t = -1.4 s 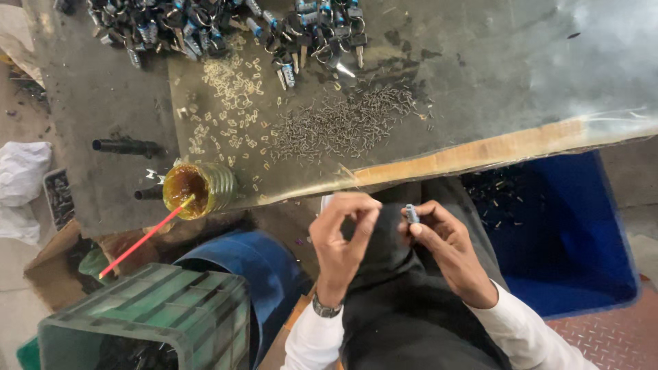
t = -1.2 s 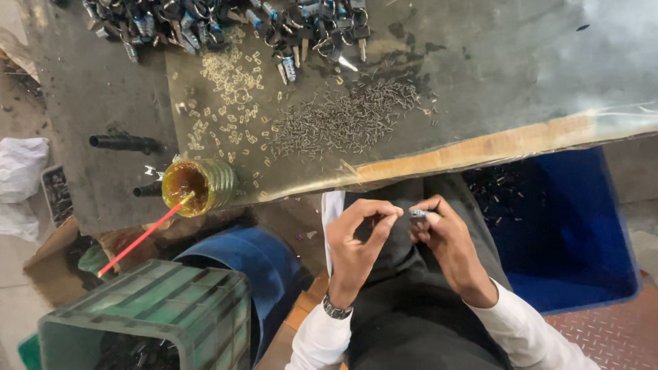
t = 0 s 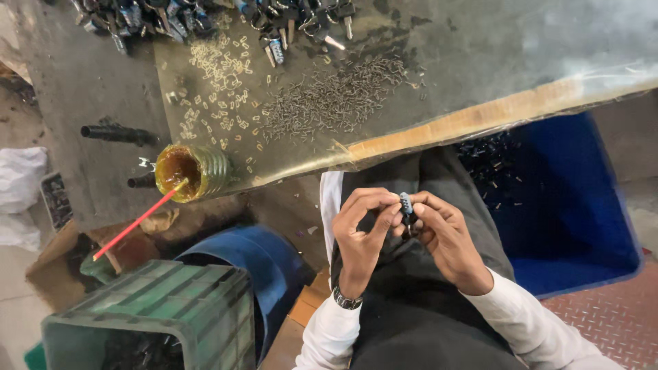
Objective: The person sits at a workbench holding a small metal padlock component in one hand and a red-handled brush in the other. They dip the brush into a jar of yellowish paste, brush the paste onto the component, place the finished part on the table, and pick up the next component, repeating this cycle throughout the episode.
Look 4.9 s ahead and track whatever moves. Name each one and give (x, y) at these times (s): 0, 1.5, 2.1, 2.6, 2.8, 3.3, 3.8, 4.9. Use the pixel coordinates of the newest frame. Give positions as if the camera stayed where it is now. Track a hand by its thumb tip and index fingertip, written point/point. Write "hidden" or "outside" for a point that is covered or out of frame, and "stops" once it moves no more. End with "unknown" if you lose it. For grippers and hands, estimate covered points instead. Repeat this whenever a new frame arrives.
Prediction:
red-handled brush: (140, 220) (140, 220) (141, 217) (118, 239) (172, 238) (302, 216) (301, 221) (131, 219)
metal lock cylinder with black key: (406, 206) (403, 202) (383, 214) (373, 217) (371, 213) (381, 202) (381, 204) hidden
left hand: (394, 207)/(391, 199) (380, 206)/(373, 196) (150, 220)/(123, 218) (111, 246)/(112, 239) (144, 260)/(165, 250) (269, 225)/(281, 219) (269, 228)/(282, 224) (288, 46)/(265, 51)
right hand: (419, 205)/(400, 205) (414, 197)/(398, 204) (389, 220)/(377, 214) (378, 225)/(369, 219) (378, 220)/(372, 211) (389, 210)/(383, 201) (390, 212)/(383, 203) (432, 198)/(432, 175)

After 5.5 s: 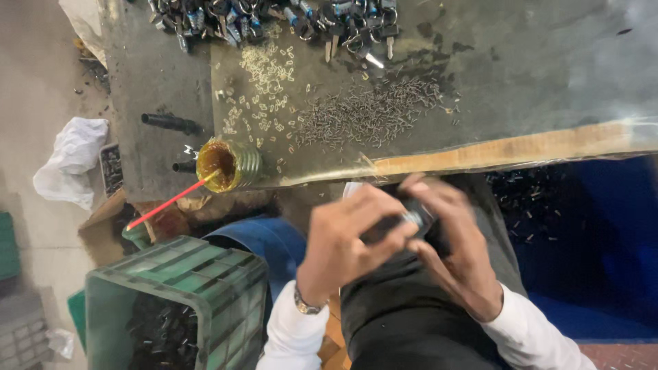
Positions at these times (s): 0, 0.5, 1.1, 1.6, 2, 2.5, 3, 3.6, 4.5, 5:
metal lock cylinder with black key: (413, 220) (427, 245) (435, 221) (429, 212) (443, 210) (446, 205) (448, 205) (477, 171) (419, 243) (431, 215)
left hand: (408, 222)/(395, 210) (389, 178)/(375, 147) (379, 179)/(373, 165) (390, 213)/(385, 206) (405, 220)/(403, 208) (408, 216)/(406, 205) (401, 199)/(397, 194) (378, 203)/(372, 211) (413, 239)/(407, 232) (417, 222)/(409, 218)
right hand: (416, 240)/(428, 204) (415, 255)/(412, 239) (446, 230)/(432, 235) (407, 219)/(403, 216) (416, 218)/(414, 216) (419, 214)/(417, 214) (421, 203)/(429, 195) (506, 178)/(470, 174) (426, 250)/(428, 239) (430, 232)/(438, 224)

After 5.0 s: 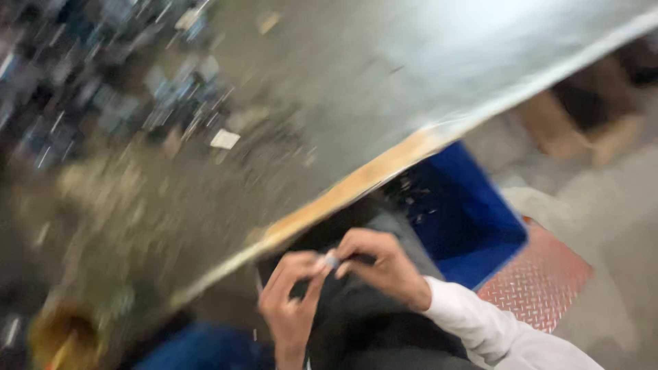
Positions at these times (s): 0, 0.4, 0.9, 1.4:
metal lock cylinder with black key: (331, 259) (324, 268) (310, 266) (299, 269)
left hand: (324, 268)/(316, 268) (316, 273)/(311, 261) (224, 301)/(232, 295) outside
right hand: (340, 271)/(342, 260) (332, 277)/(332, 264) (315, 276)/(310, 270) (308, 278)/(300, 271)

